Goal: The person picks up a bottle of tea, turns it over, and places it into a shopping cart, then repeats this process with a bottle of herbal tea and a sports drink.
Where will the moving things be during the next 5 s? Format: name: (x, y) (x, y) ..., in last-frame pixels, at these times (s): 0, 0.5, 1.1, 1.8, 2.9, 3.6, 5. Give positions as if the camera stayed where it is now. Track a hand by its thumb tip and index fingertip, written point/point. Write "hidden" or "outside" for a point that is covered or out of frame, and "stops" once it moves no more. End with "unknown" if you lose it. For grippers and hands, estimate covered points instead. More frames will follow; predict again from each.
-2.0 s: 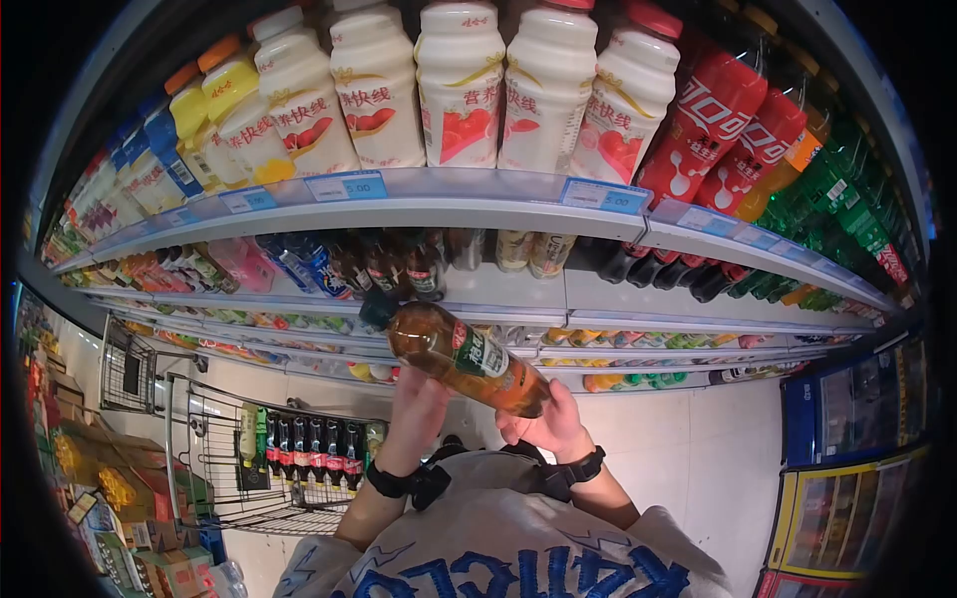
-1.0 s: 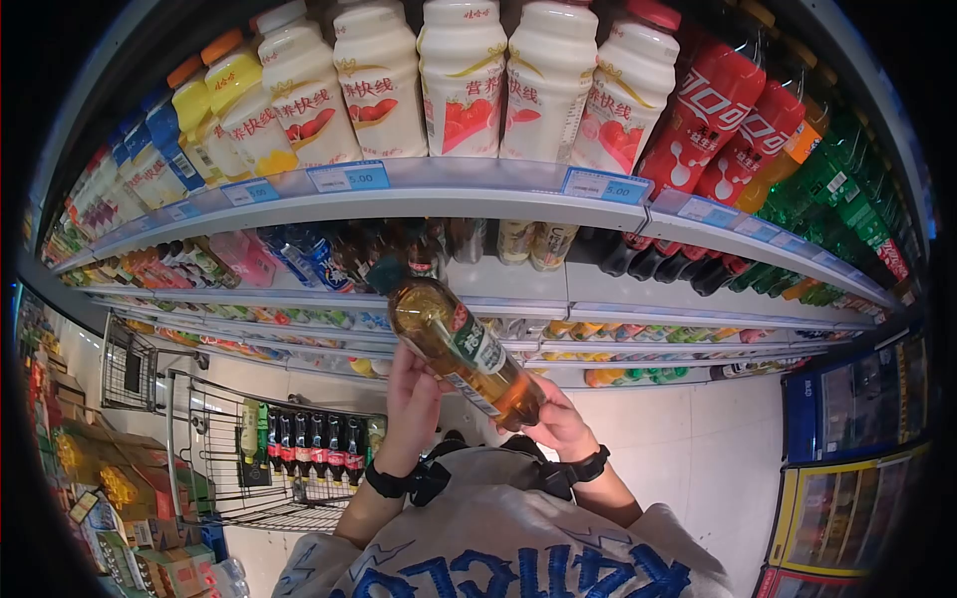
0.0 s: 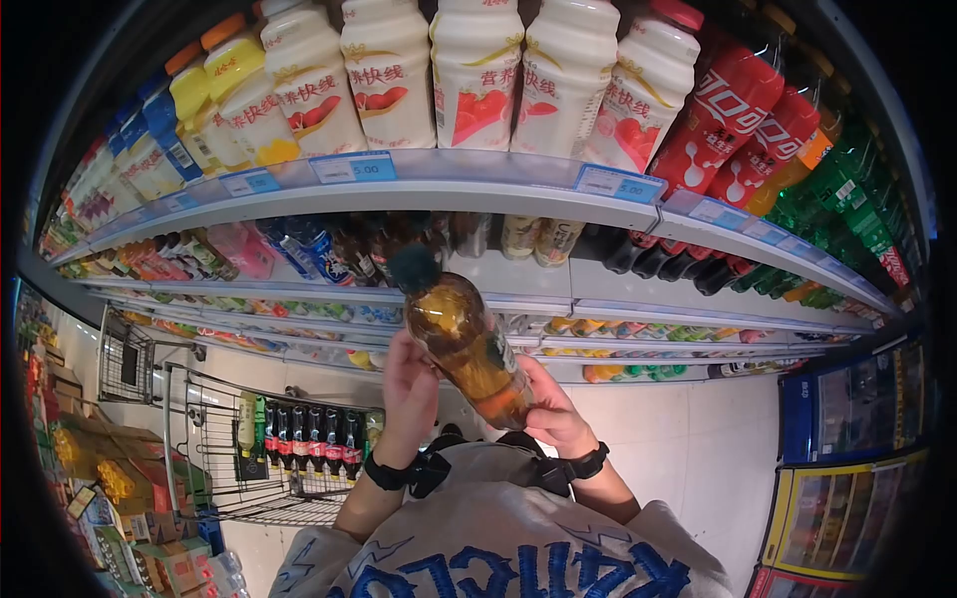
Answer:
large amber drink bottle with green cap: (467, 345) (442, 353) (509, 396) (455, 376) (496, 400) (384, 513) (260, 440)
left hand: (431, 371)/(422, 321) (434, 377)/(429, 330) (511, 441)/(508, 358) (412, 339)/(416, 300) (418, 409)/(419, 379) (328, 558)/(336, 547) (253, 472)/(258, 467)
right hand: (530, 417)/(504, 360) (497, 430)/(474, 370) (493, 437)/(488, 380) (535, 450)/(485, 359) (583, 400)/(522, 381) (424, 489)/(406, 480) (244, 429)/(253, 430)

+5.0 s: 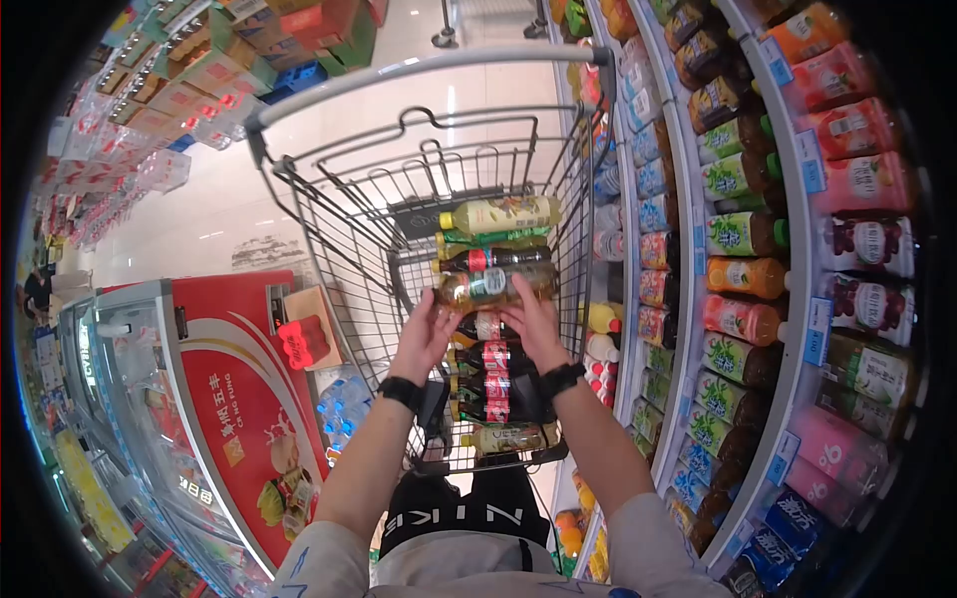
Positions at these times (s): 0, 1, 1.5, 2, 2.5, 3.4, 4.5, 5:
large amber drink bottle with green cap: (493, 286) (511, 245) stops
left hand: (427, 289)/(440, 288) (446, 254)/(455, 264) (472, 441)/(475, 438) (417, 535)/(419, 525) outside outside outside outside
right hand: (517, 279)/(512, 279) (536, 244)/(513, 277) (479, 441)/(473, 444) (502, 592)/(495, 579) outside outside outside outside

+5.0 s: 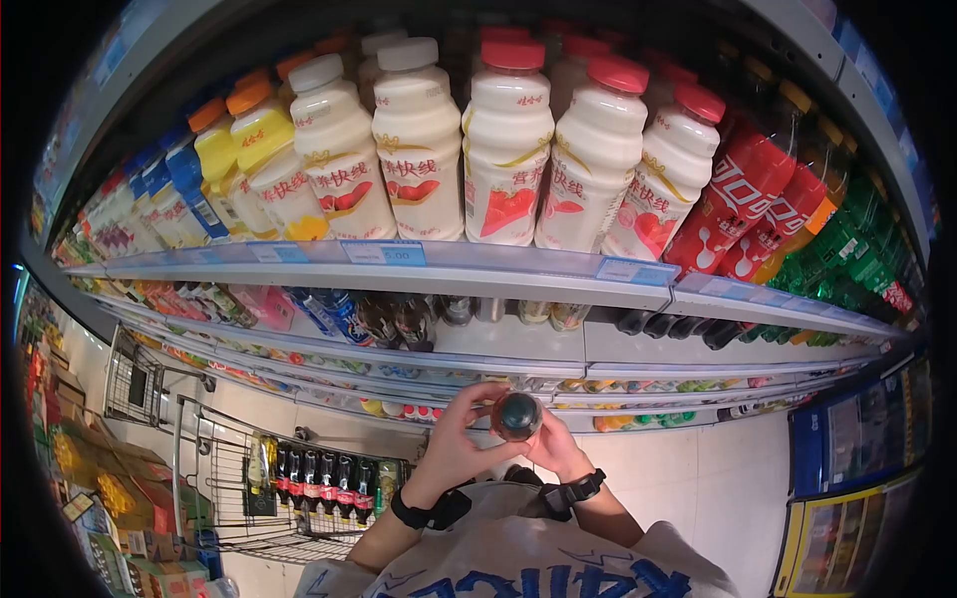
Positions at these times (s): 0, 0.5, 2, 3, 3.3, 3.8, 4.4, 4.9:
small amber drink bottle with green cap: (514, 417) (489, 400) (473, 397) (455, 399) (448, 397) (456, 397) (497, 401) (534, 417)
left hand: (526, 452)/(507, 386) (466, 409)/(469, 384) (442, 407)/(454, 380) (439, 409)/(432, 359) (423, 380)/(422, 363) (445, 402)/(427, 362) (494, 406)/(467, 375) (477, 392)/(501, 381)
right hand: (539, 398)/(504, 402) (570, 390)/(533, 381) (551, 396)/(501, 412) (520, 439)/(495, 409) (491, 443)/(498, 390) (482, 453)/(479, 402) (506, 466)/(512, 405) (562, 488)/(552, 405)

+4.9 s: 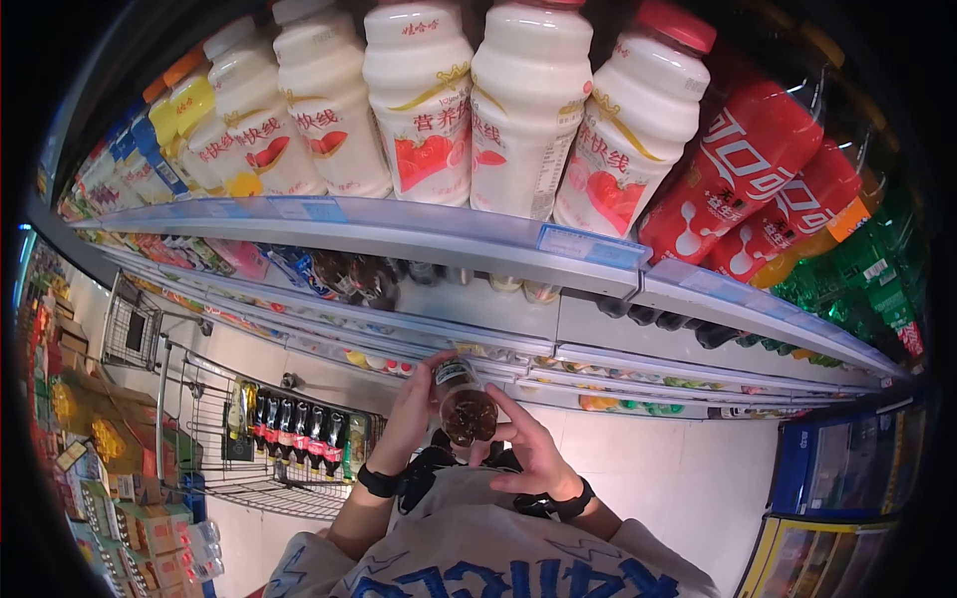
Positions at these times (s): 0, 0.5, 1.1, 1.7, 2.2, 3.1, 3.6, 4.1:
small amber drink bottle with green cap: (464, 401) (402, 477) (280, 592) (228, 532) (220, 426) (223, 415) (173, 386) (173, 386)
left hand: (416, 361)/(448, 352) (370, 429)/(402, 418) (271, 571)/(268, 553) (252, 534)/(256, 529) (247, 448)/(251, 448) (248, 429)/(258, 439) (271, 507)/(259, 514) (285, 510)/(284, 510)
right hand: (484, 484)/(486, 390) (439, 515)/(416, 447) (340, 564)/(329, 547) (265, 485)/(268, 491) (247, 417)/(258, 423) (250, 396)/(262, 412) (350, 417)/(344, 397) (349, 448)/(353, 415)

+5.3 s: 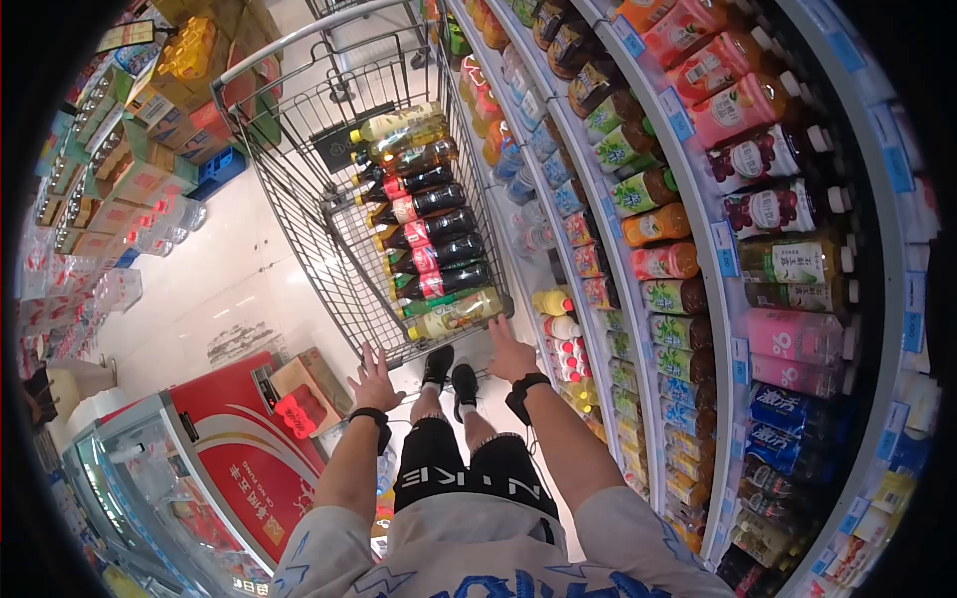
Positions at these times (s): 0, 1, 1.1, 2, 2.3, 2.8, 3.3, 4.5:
small amber drink bottle with green cap: (772, 508) (772, 508) (772, 508) (772, 508) (768, 512) (753, 542) (740, 546) (745, 540)
metal wire shopping cart: (381, 194) (384, 172) stops
left hand: (405, 396)/(380, 350) (413, 399)/(384, 333) (399, 394)/(382, 346) (761, 549)/(786, 532) (764, 536)/(793, 516) (751, 570)/(777, 556) (741, 576)/(772, 545) (766, 548)/(774, 527)
right hand: (493, 366)/(496, 320) (547, 475)/(546, 471) (551, 480)/(547, 475) (751, 540)/(766, 534) (751, 521)/(768, 516) (742, 541)/(768, 541) (728, 572)/(729, 549) (729, 581)/(729, 548)

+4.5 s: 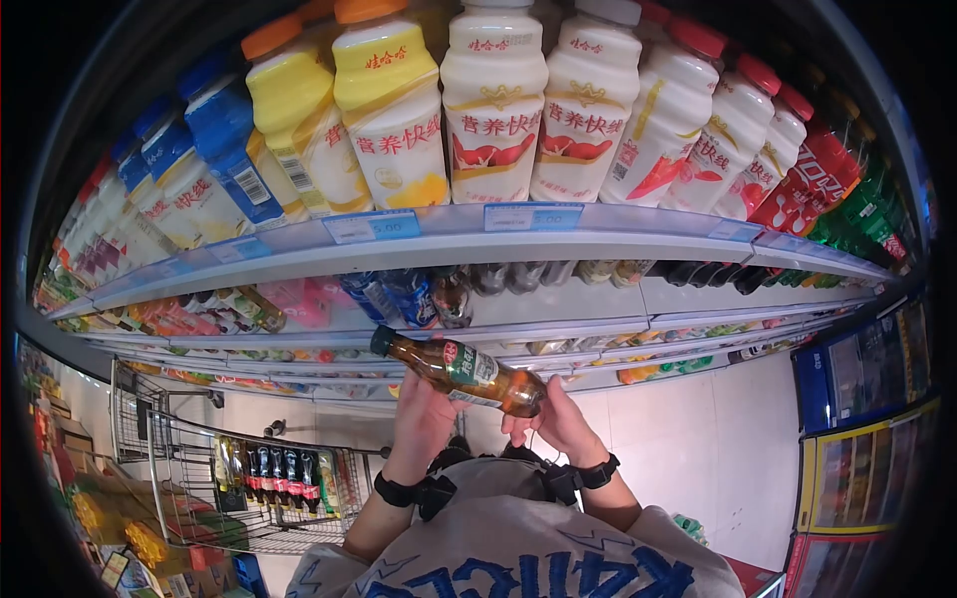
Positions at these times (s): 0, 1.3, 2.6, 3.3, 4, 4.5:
small amber drink bottle with green cap: (465, 372) (458, 356) (460, 365) (453, 373) (488, 391) (491, 382)
left hand: (422, 378)/(435, 341) (414, 358)/(413, 322) (439, 364)/(434, 324) (403, 352)/(421, 323) (499, 409)/(474, 361) (483, 379)/(484, 336)
right hand: (552, 385)/(507, 374) (536, 381)/(512, 357) (509, 408)/(502, 363) (492, 436)/(473, 389) (486, 428)/(478, 385) (512, 443)/(508, 375)

